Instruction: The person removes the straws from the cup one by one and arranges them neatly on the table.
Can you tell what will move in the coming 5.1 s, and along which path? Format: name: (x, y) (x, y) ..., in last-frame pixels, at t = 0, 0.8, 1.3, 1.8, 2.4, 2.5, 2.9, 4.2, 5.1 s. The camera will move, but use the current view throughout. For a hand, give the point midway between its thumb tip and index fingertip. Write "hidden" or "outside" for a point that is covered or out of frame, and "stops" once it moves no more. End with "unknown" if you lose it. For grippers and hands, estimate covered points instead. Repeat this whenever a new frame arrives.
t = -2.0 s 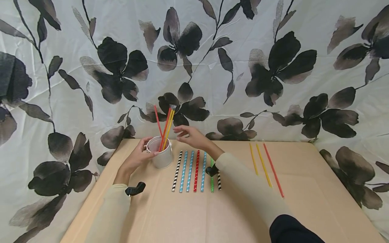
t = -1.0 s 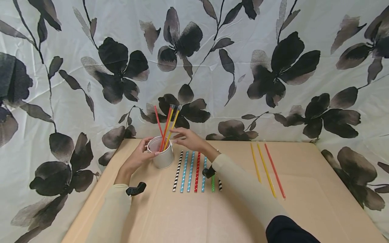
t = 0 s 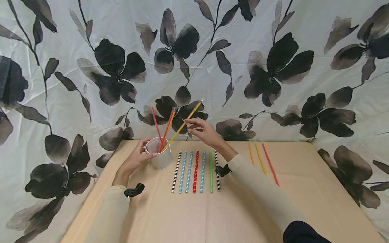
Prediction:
yellow wrapped straw: (184, 125) (204, 121) (215, 125) (229, 131) (243, 138) (247, 142) (258, 155) (280, 158) (280, 163)
right hand: (186, 126) (204, 120) (213, 123) (227, 125) (241, 133) (244, 135) (256, 144) (276, 149) (275, 155)

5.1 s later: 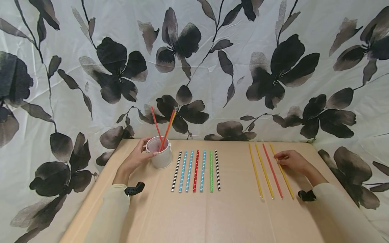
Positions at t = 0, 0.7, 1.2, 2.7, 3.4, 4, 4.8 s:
right hand: (276, 160) (276, 161) (276, 157) (238, 143) (216, 144) (199, 142) (178, 140)

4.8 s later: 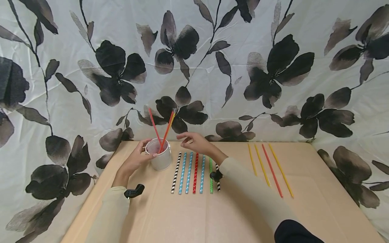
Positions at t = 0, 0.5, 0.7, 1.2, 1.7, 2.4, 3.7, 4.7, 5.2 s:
red wrapped straw: (167, 133) (167, 133) (165, 133) (167, 132) (169, 130) (173, 120) (202, 124) (236, 135) (255, 143)
right hand: (177, 141) (169, 137) (167, 138) (166, 135) (169, 132) (176, 115) (202, 113) (233, 123) (252, 132)

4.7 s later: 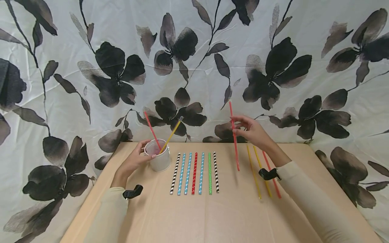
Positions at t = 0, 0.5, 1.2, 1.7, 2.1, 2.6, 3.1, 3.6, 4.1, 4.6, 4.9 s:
red wrapped straw: (235, 136) (253, 145) (275, 157) (285, 157) (287, 163) (286, 166) (286, 167) (285, 162) stops
right hand: (232, 125) (250, 134) (273, 144) (280, 144) (280, 150) (280, 156) (280, 156) (279, 149) (268, 139) (250, 130) (235, 130)

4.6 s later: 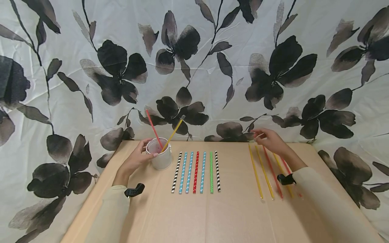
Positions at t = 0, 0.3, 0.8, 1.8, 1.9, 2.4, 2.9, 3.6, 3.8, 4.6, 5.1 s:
yellow wrapped straw: (172, 135) (172, 135) (172, 135) (172, 135) (172, 136) (175, 133) (182, 127) (210, 124) (220, 129) (245, 143) (264, 152)
right hand: (253, 135) (237, 134) (212, 137) (172, 143) (171, 143) (174, 139) (185, 131) (211, 124) (219, 125) (245, 132) (261, 138)

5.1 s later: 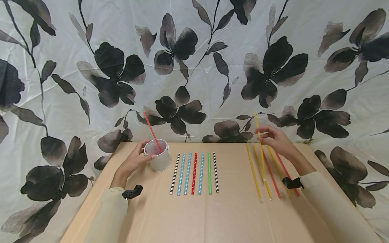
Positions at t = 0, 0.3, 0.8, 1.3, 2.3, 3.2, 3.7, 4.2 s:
yellow wrapped straw: (261, 148) (269, 149) (279, 150) (290, 157) (291, 164) stops
right hand: (258, 135) (265, 136) (276, 139) (284, 145) (286, 156) (266, 142) (245, 136) (216, 137)

